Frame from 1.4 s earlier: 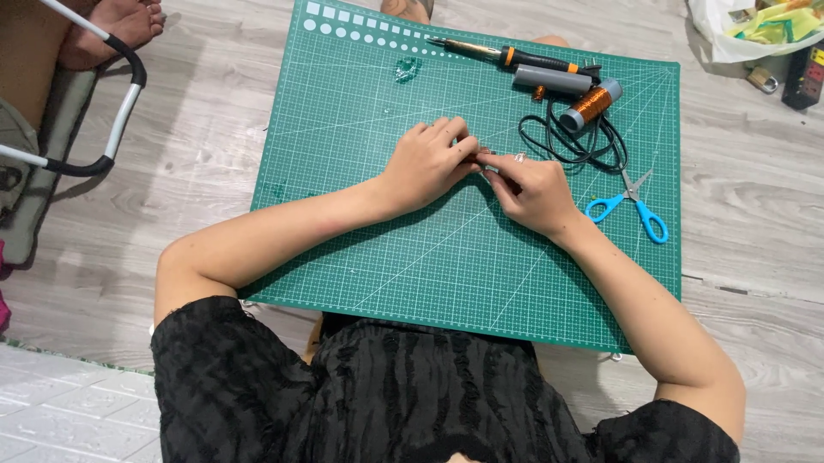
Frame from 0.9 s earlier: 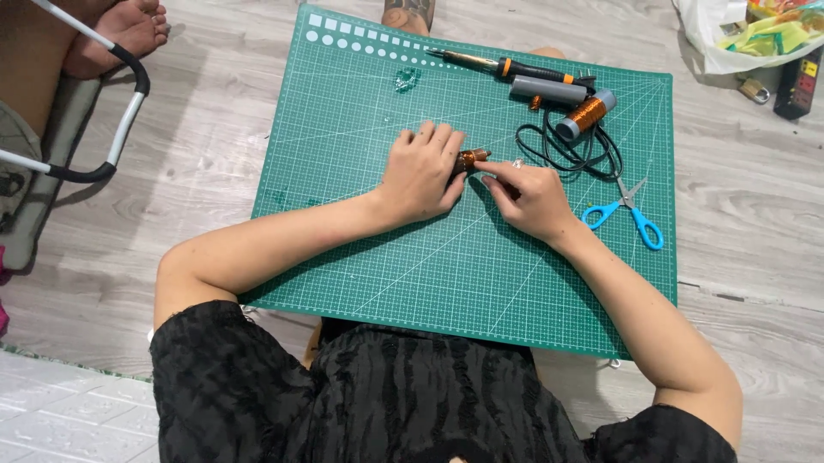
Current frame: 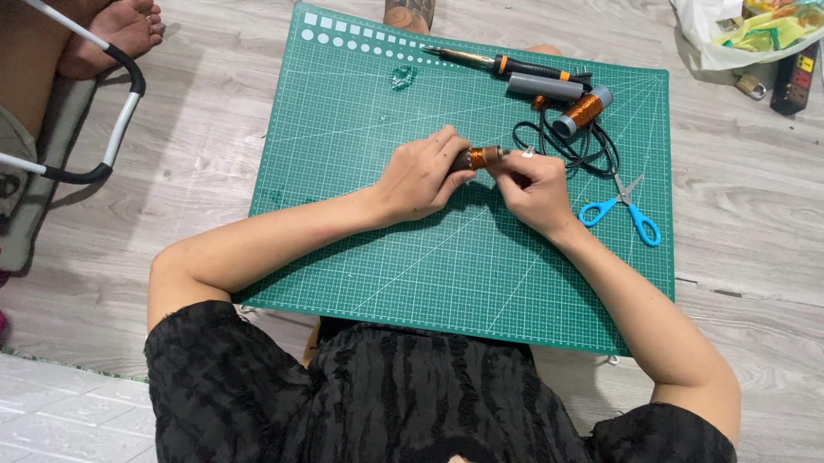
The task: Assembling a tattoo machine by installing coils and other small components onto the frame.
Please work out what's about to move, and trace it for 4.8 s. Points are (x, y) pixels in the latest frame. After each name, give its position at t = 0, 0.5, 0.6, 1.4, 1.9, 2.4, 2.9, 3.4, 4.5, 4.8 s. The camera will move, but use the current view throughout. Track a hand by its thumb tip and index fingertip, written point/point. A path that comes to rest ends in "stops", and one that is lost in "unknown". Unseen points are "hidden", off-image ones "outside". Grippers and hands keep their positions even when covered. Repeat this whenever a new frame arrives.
dark cylindrical core wound with copper wire: (472, 159) (483, 183) (479, 180) (473, 158) (473, 175) (476, 191) (470, 167) (466, 154) (471, 165) (470, 165)
left hand: (473, 173)/(467, 148) (479, 187)/(479, 163) (478, 185)/(475, 161) (474, 168)/(466, 149) (477, 187)/(468, 168) (474, 198)/(464, 175) (472, 175)/(456, 163) (468, 162)/(454, 155) (474, 173)/(460, 161) (473, 174)/(460, 160)
right hand: (495, 165)/(484, 170) (502, 150)/(496, 148) (498, 157)/(494, 156) (495, 165)/(497, 180) (498, 174)/(484, 176) (487, 165)/(485, 167) (487, 170)/(485, 174) (486, 174)/(482, 179) (484, 186)/(488, 189) (482, 186)/(486, 189)

